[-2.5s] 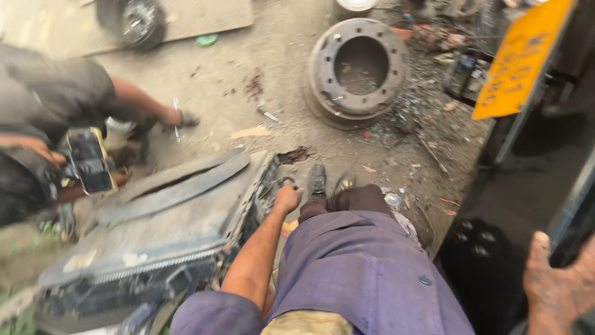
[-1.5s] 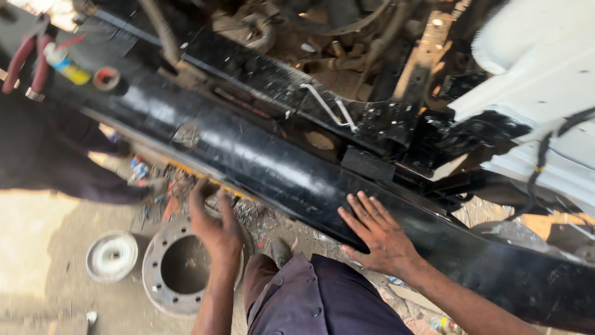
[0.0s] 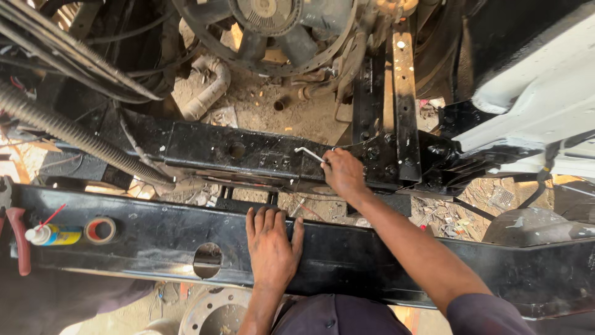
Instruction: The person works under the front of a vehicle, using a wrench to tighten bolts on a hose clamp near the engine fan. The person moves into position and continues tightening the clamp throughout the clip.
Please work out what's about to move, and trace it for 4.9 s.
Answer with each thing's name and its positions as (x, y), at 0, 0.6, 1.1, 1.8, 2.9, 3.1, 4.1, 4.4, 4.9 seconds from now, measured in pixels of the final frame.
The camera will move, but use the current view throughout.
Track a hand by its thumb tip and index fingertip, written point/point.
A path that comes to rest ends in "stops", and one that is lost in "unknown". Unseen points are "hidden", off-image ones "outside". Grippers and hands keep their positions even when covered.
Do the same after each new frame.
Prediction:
silver offset ring wrench: (337, 156) (388, 171) (389, 121) (395, 60) (400, 44) (401, 48) (409, 44) (414, 14) (408, 24)
left hand: (299, 219)/(283, 213) (304, 219)/(291, 216) (302, 223)/(288, 215) (315, 169)/(303, 170) (388, 14)/(380, 0) (387, 2)/outside (389, 17)/outside (387, 14)/outside (385, 12)/(387, 5)
right hand: (321, 166)/(326, 160) (388, 167)/(376, 161) (400, 128)/(393, 126) (389, 67)/(391, 58) (394, 57)/(397, 50) (394, 58)/(398, 53) (405, 51)/(405, 50) (427, 29)/(413, 30) (426, 37)/(410, 34)

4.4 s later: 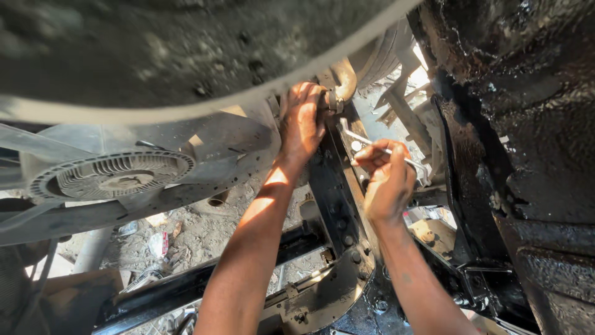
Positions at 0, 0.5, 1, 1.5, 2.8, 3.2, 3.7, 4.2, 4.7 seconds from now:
silver offset ring wrench: (379, 149) (366, 144) (355, 123) (309, 85) hidden (364, 70) (319, 120) (325, 133) (357, 152)
left hand: (323, 114)/(322, 89) (329, 142)/(325, 125) (338, 114)/(341, 111) (338, 103)/(335, 103) (385, 39)/(387, 36) (340, 116)/(335, 81) (330, 117)/(332, 90) (335, 112)/(326, 86) (332, 188)/(335, 178)
right hand: (400, 152)/(376, 149) (393, 142)/(367, 137) (360, 144)/(355, 135) (356, 101)/(354, 95) (351, 98)/(352, 93) (354, 93)/(351, 88) (334, 87)/(336, 93) (330, 108)/(330, 112) (398, 101)/(384, 104)

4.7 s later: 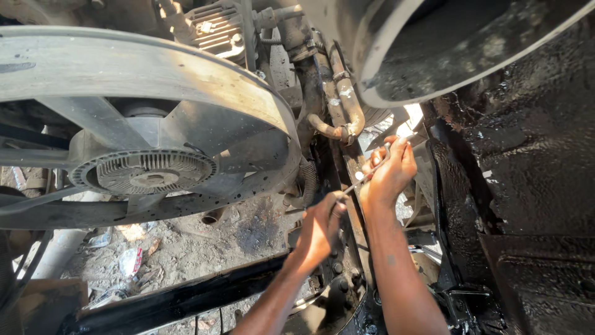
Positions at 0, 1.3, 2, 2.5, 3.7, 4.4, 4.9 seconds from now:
silver offset ring wrench: (365, 176) (371, 145) (371, 142) (361, 148) (359, 146) (380, 141) (375, 138)
left hand: (339, 206)/(341, 199) (347, 142)/(342, 120) (337, 142)/(344, 122) stops
right hand: (403, 138)/(390, 139) (358, 142)/(360, 140) (361, 141)/(362, 140) (355, 144)/(353, 148) (355, 137)/(350, 144) (360, 145)/(359, 142) (361, 144)/(360, 140)

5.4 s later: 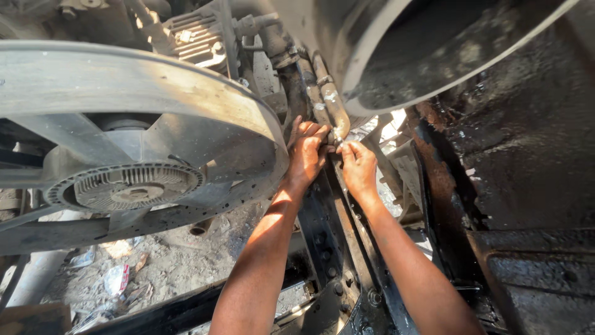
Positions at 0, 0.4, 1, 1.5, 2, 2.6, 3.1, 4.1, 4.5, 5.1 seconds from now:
silver offset ring wrench: (348, 150) (369, 144) (351, 149) (359, 148) (369, 142) (347, 149) (351, 151) (359, 143) (359, 144) (359, 148)
right hand: (344, 146)/(340, 151) (350, 148)/(349, 144) (344, 142)/(342, 145) (346, 148)/(346, 147) (351, 148)/(348, 144) (342, 142)/(337, 149) (344, 148)/(342, 148) (350, 144)/(353, 138) (355, 144)/(351, 143) (350, 149)/(349, 147)

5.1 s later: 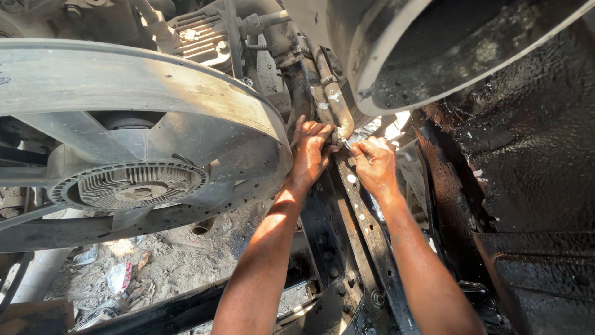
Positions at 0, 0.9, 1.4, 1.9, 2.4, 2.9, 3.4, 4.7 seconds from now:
silver offset ring wrench: (363, 149) (362, 146) (357, 151) (358, 147) (359, 149) (360, 146) (357, 140) (351, 145)

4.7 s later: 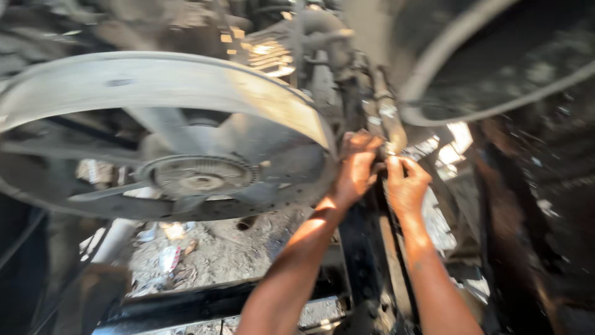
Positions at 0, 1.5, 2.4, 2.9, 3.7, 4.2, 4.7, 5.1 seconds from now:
left hand: (383, 169)/(380, 142) (342, 320)/(330, 300) (344, 313)/(334, 297) (342, 315)/(330, 300) (342, 316)/(330, 299) (342, 315)/(330, 292) stops

